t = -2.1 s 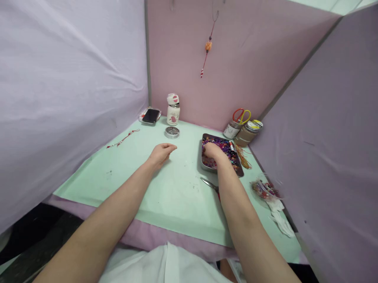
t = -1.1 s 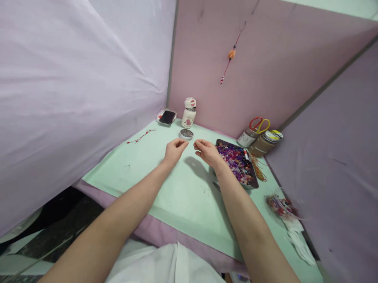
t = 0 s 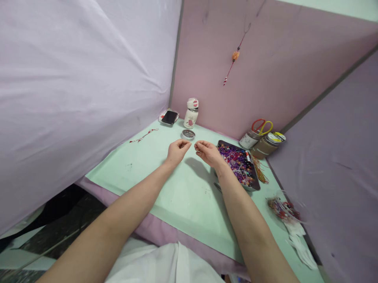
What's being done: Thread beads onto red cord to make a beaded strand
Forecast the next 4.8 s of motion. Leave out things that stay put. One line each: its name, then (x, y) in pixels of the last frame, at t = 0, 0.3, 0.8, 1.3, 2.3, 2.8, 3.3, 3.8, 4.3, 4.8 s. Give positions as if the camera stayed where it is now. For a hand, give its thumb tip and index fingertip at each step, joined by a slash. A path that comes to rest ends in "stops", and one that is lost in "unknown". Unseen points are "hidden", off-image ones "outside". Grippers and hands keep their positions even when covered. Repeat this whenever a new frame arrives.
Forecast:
left hand: (191, 143)/(191, 146) (191, 144)/(191, 146) (192, 145)/(191, 147) (193, 145)/(192, 147) (174, 134)/(173, 135) (178, 135)/(176, 136) (188, 139)/(186, 140) (192, 142)/(191, 143) stops

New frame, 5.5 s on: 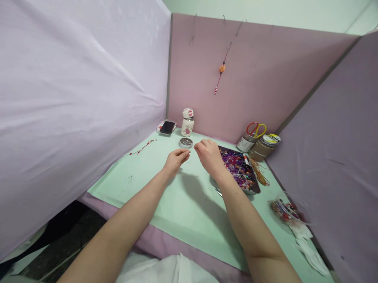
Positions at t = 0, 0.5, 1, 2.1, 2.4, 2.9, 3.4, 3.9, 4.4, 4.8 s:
left hand: (191, 152)/(190, 152) (190, 152)/(189, 152) (190, 152)/(189, 152) (191, 152)/(191, 153) (190, 152)/(191, 154) (189, 152)/(188, 150) (186, 149)/(185, 151) (182, 146)/(180, 149) (190, 153)/(188, 150) (189, 152)/(187, 152)

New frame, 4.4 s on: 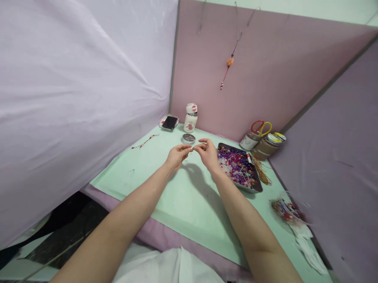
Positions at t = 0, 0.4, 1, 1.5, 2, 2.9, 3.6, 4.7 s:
left hand: (193, 148)/(191, 146) (192, 148)/(190, 148) (194, 151)/(194, 152) (193, 148)/(191, 148) (192, 147)/(191, 148) (191, 146)/(189, 147) (191, 146)/(189, 147) (200, 143)/(197, 143)
right hand: (195, 146)/(199, 142) (193, 147)/(192, 146) (193, 151)/(197, 146) (193, 151)/(195, 146) (191, 149)/(194, 153) (189, 156)/(189, 158) (190, 152)/(189, 149) (196, 147)/(193, 148)

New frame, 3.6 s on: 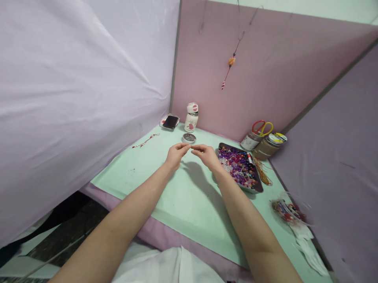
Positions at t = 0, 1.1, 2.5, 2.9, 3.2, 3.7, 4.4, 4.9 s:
thin clear thread with clear beads: (191, 148) (198, 145) (199, 148) (198, 149) (197, 150) (196, 150) stops
left hand: (192, 146)/(190, 146) (201, 142)/(198, 142) (174, 119)/(170, 122) (171, 117)/(170, 122) (175, 119)/(170, 120) (173, 118)/(169, 122) (173, 120)/(170, 122) (167, 117)/(168, 122)
right hand: (191, 152)/(190, 148) (196, 147)/(194, 147) (200, 144)/(199, 146) (198, 144)/(197, 147) (198, 145)/(197, 148) stops

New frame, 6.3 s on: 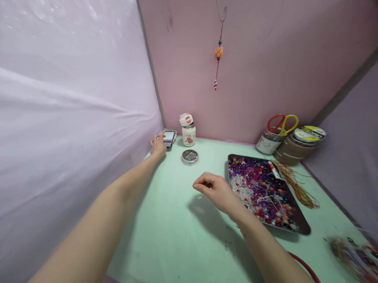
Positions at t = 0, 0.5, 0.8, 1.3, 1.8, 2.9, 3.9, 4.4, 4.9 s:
thin clear thread with clear beads: (197, 193) (197, 191) (197, 189) (196, 190) (196, 192) (200, 182) (203, 192) (201, 190) (200, 190)
left hand: (162, 145)/(164, 131) (164, 136)/(168, 128) (166, 136)/(171, 130) (166, 136)/(171, 129) (167, 139)/(172, 134) (199, 180)/(206, 182) (205, 192)/(207, 194) (206, 192)/(207, 191) (203, 191)/(205, 191)
right hand: (196, 184)/(194, 189) (197, 183)/(196, 188) (196, 183)/(196, 189) (196, 184)/(195, 189) (196, 185)/(195, 190) (203, 181)/(201, 182) (199, 184)/(200, 184) (199, 187)/(200, 187) (198, 187)/(198, 186)

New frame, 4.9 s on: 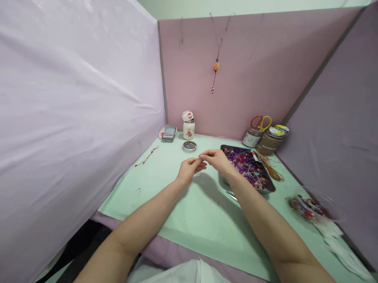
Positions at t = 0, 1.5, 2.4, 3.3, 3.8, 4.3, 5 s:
thin clear thread with clear beads: (201, 159) (192, 164) (194, 157) (198, 158) (200, 161) (200, 164) (197, 164)
left hand: (203, 158)/(204, 161) (184, 150)/(184, 149) (192, 152)/(193, 154) (200, 157)/(199, 160) (200, 156)/(199, 159) (201, 157)/(200, 160) (197, 155)/(196, 157)
right hand: (200, 156)/(200, 158) (191, 164)/(194, 160) (195, 157)/(194, 156) (199, 155)/(198, 157) (210, 148)/(210, 152) (241, 158)/(239, 158) (232, 161)/(229, 162)

